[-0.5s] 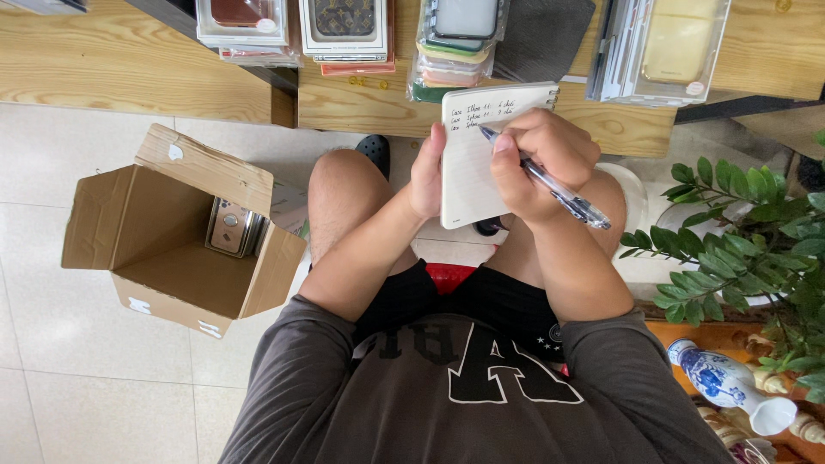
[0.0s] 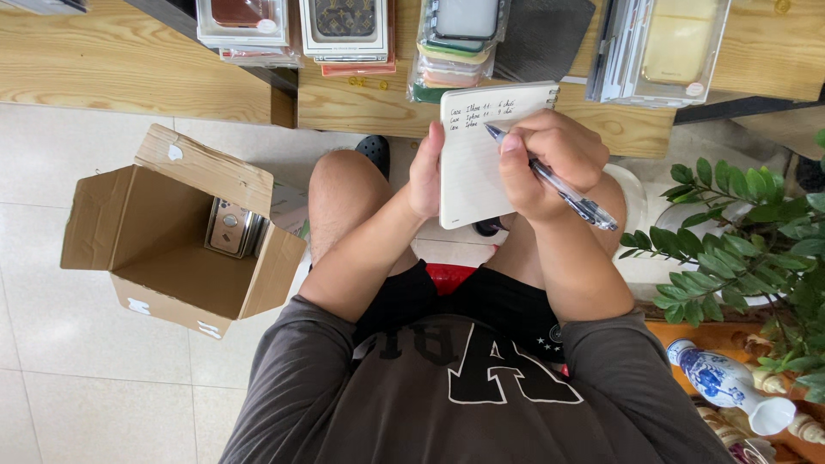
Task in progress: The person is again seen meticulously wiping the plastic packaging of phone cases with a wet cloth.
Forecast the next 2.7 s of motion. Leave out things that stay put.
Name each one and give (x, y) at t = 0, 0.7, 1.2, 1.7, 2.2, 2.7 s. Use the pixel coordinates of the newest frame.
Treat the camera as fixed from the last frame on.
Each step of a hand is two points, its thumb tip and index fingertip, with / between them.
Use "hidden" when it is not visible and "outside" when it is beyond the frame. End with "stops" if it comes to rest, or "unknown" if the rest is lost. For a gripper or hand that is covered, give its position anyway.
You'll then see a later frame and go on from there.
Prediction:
clear ballpoint pen: (553, 179) (554, 179) (560, 177) (556, 174) (565, 169) (575, 160)
left hand: (438, 121)/(508, 120) (438, 127)/(505, 120) (436, 121)/(506, 115) (437, 123)/(506, 113) (430, 116)/(506, 102) (424, 109)/(513, 100)
right hand: (509, 133)/(521, 166) (511, 129)/(522, 164) (516, 129)/(529, 165) (514, 127)/(525, 159) (520, 125)/(530, 156) (528, 130)/(526, 152)

